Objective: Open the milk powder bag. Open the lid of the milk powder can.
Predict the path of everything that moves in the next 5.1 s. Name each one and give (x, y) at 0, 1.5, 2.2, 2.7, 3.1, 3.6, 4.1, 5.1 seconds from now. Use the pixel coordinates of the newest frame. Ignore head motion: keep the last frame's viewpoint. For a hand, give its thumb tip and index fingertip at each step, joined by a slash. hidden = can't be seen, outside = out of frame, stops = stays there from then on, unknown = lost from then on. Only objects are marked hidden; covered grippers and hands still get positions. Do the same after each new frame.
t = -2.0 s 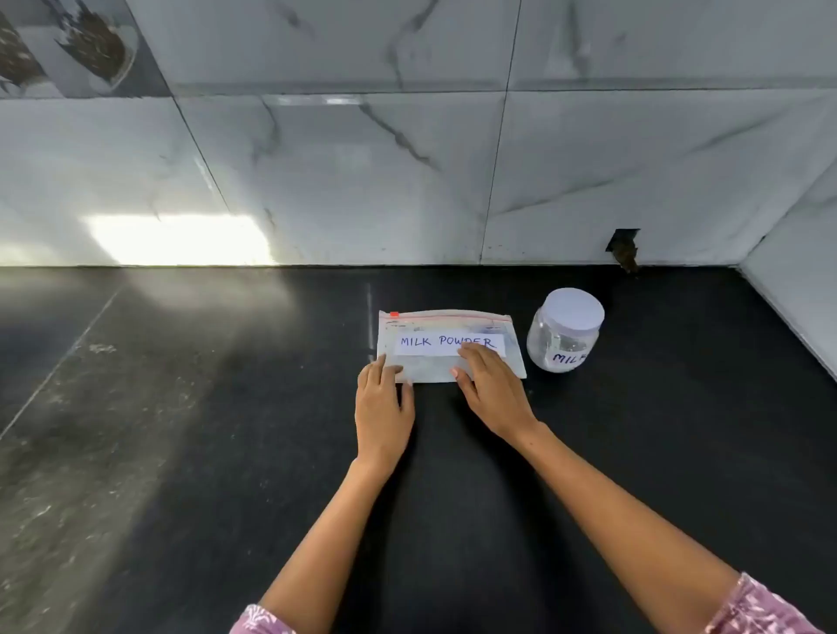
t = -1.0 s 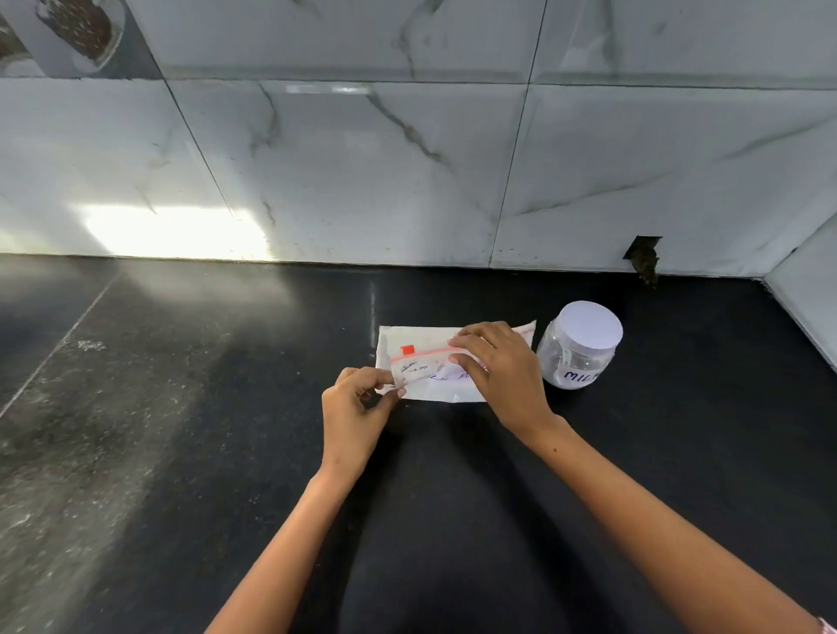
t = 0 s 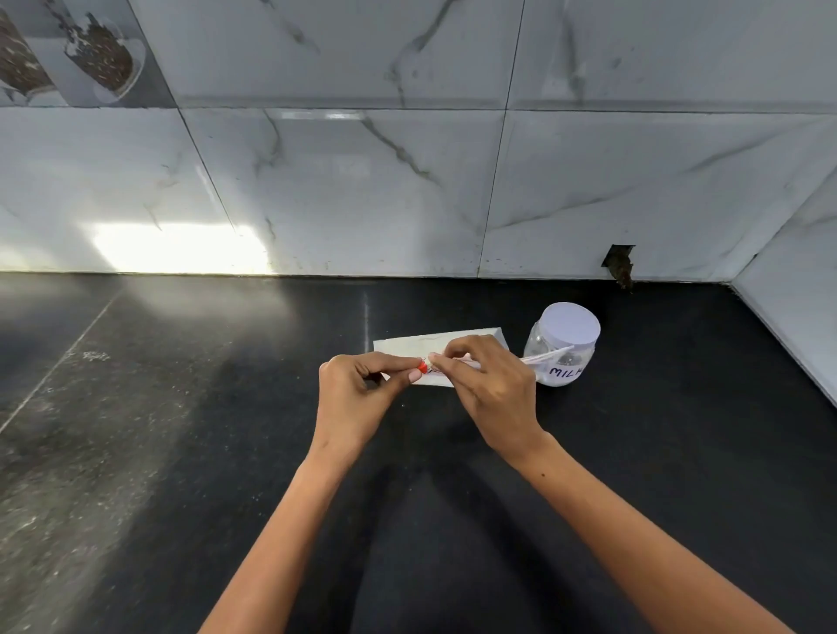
clear zip bag labelled MILK POWDER: (447, 353) (455, 373) (462, 386) (457, 399) (460, 407) stops
small clear jar labelled MILK: (558, 357) (558, 357) (558, 357) (558, 357) (558, 357) (558, 357) (558, 357) (578, 409)
round white jar lid: (569, 324) (569, 324) (569, 324) (569, 324) (569, 324) (569, 324) (569, 324) (597, 376)
left hand: (420, 371)/(424, 360) (423, 407)/(429, 415) (420, 422)/(427, 414) (444, 459)/(444, 438) (427, 496)/(449, 463) (500, 470)/(493, 434) (545, 395)/(529, 361) (612, 419)/(580, 363)
right hand: (446, 354)/(440, 349) (436, 411)/(454, 404) (490, 450)/(493, 443) (534, 455)/(539, 418) (543, 471)/(544, 449) (550, 459)/(549, 451) (558, 339)/(609, 316) (569, 402)/(589, 343)

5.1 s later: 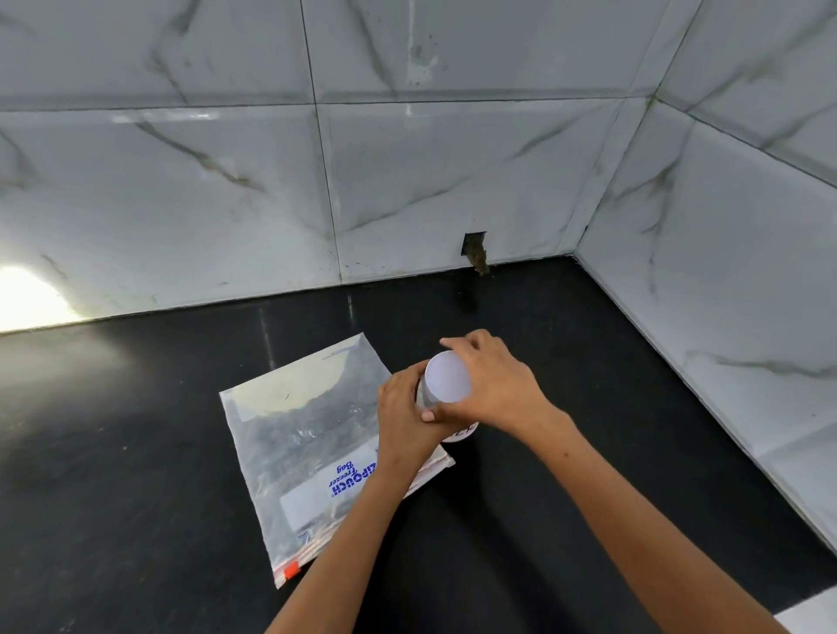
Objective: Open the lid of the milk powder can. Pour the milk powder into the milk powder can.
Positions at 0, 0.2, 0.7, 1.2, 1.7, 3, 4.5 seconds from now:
clear zip bag labelled MILK POWDER: (324, 444) (324, 444) (324, 444) (324, 444) (324, 444) (314, 345) (397, 324)
small clear jar labelled MILK: (446, 409) (446, 411) (446, 411) (449, 406) (450, 397) (420, 425) (340, 444)
round white jar lid: (452, 376) (453, 378) (451, 378) (458, 364) (514, 468) (504, 479) (504, 479)
left hand: (472, 416)/(437, 365) (473, 423)/(432, 369) (475, 419)/(430, 365) (470, 412)/(427, 361) (464, 435)/(415, 367) (266, 342)/(276, 336) (311, 316)/(304, 313)
right hand: (427, 411)/(443, 343) (436, 409)/(443, 348) (433, 413)/(430, 346) (452, 397)/(431, 340) (491, 489)/(535, 469) (402, 447)/(433, 387) (487, 330)/(480, 323)

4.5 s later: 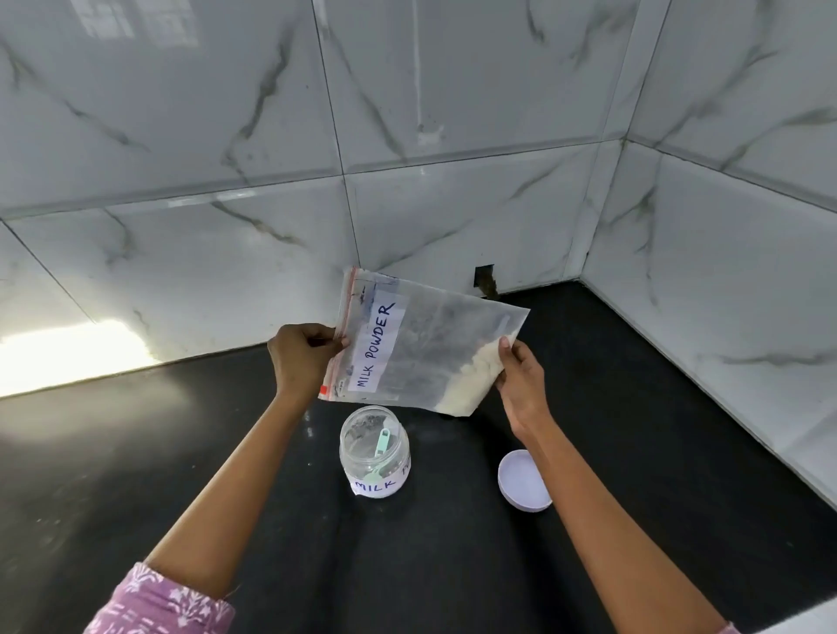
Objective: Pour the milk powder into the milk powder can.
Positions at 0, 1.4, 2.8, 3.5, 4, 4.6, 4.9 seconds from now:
clear zip bag labelled MILK POWDER: (418, 344) (397, 354) (388, 308) (381, 311) (400, 300) (383, 310) (380, 311)
left hand: (346, 338)/(341, 336) (324, 364)/(317, 363) (289, 326)/(283, 325) (290, 370)/(283, 372) (320, 373)/(315, 380) (323, 415)/(330, 416) (326, 426)/(333, 425)
right hand: (497, 343)/(491, 338) (479, 323)/(469, 319) (477, 340)/(465, 331) (482, 327)/(478, 317) (497, 315)/(493, 306) (475, 306)/(469, 298) (470, 307)/(462, 297)

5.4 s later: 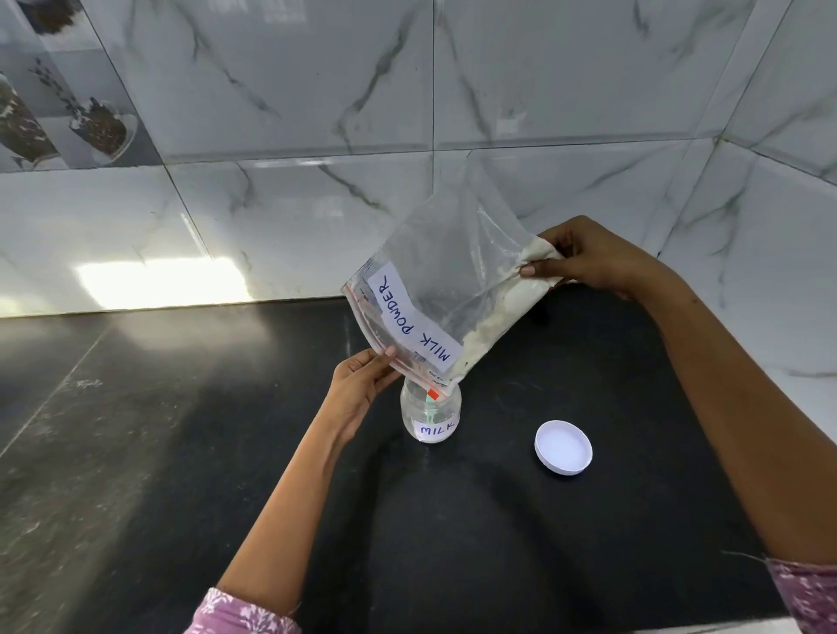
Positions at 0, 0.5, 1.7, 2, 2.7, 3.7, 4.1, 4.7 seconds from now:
clear zip bag labelled MILK POWDER: (454, 278) (447, 275) (417, 286) (417, 283) (411, 284) (416, 286) (408, 292) (406, 292)
left hand: (394, 352)/(404, 349) (392, 345)/(406, 341) (399, 383)/(401, 364) (401, 378)/(401, 362) (400, 380)/(400, 364) (399, 381)/(398, 365) (404, 385)/(402, 371) (402, 384)/(398, 372)
right hand: (521, 270)/(514, 264) (521, 267)/(512, 258) (495, 243)/(503, 263) (502, 245)/(499, 250) (524, 267)/(514, 246) (543, 246)/(533, 243) (521, 237)/(512, 238) (512, 233)/(503, 236)

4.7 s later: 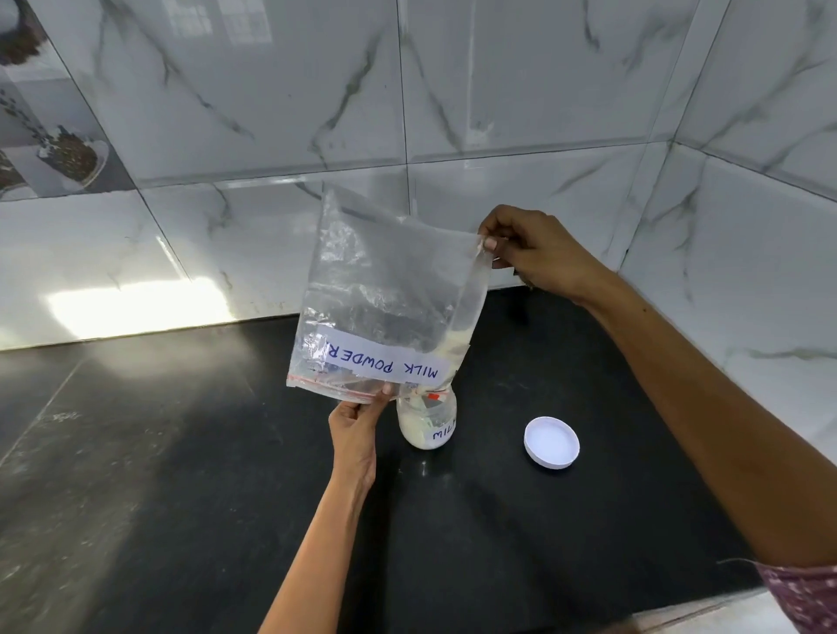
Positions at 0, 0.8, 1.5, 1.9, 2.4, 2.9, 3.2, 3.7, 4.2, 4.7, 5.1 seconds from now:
clear zip bag labelled MILK POWDER: (390, 301) (389, 297) (389, 296) (399, 296) (393, 297) (391, 296) (393, 297) (394, 303) (405, 298) (447, 263) (489, 272)
left hand: (391, 391)/(386, 380) (396, 384)/(385, 374) (399, 383)/(387, 370) (401, 386)/(389, 372) (400, 383)/(386, 371) (400, 387)/(387, 374) (399, 389)/(389, 377) (406, 390)/(392, 376) (403, 386)/(392, 375) (401, 339)/(394, 338) (423, 295)/(412, 293)
right hand: (487, 238)/(479, 241) (493, 239)/(484, 242) (488, 236)/(483, 238) (498, 261)/(498, 254) (490, 246)/(490, 240) (495, 243)/(495, 238) (493, 247)/(495, 242) (493, 248)/(494, 244) (492, 295)/(490, 277) (526, 286)/(531, 275) (545, 316)/(554, 299)

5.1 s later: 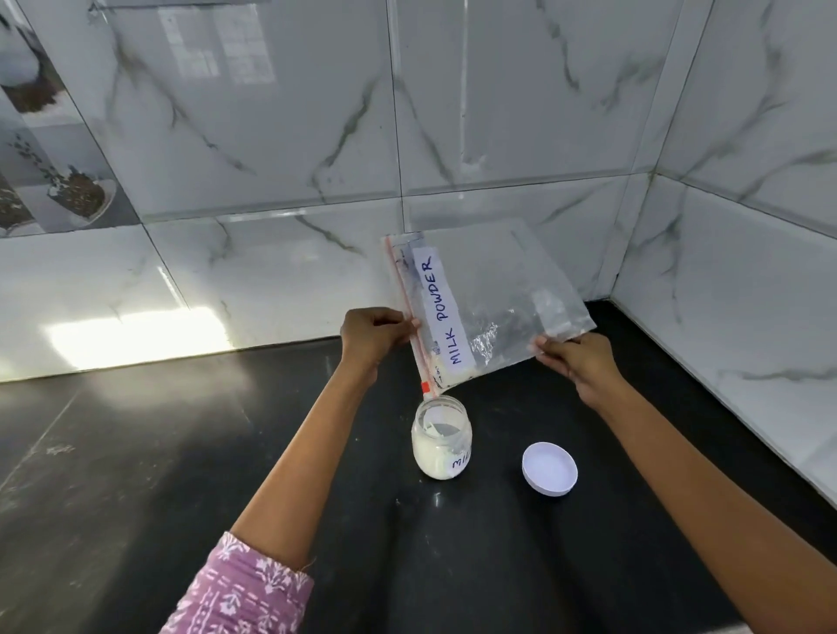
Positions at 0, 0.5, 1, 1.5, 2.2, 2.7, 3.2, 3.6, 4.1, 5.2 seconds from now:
clear zip bag labelled MILK POWDER: (481, 301) (486, 298) (508, 285) (484, 350) (486, 358) (491, 352) (503, 336) (540, 304) (489, 310) (496, 331)
left hand: (418, 324)/(407, 322) (485, 265)/(468, 265) (510, 264)/(498, 264) (523, 285)/(508, 289) (532, 288)/(523, 289) (533, 290)/(524, 293) (545, 261)/(536, 261) (538, 216)/(532, 215) (415, 236)/(410, 236) (410, 282)/(406, 280)
right hand: (537, 342)/(545, 326) (510, 374)/(543, 349) (525, 329)/(540, 315) (549, 306)/(555, 301) (555, 298)/(553, 291) (549, 301)/(549, 294) (564, 286)/(574, 271) (587, 364)/(609, 365) (568, 323)/(567, 318) (569, 309)/(570, 296)

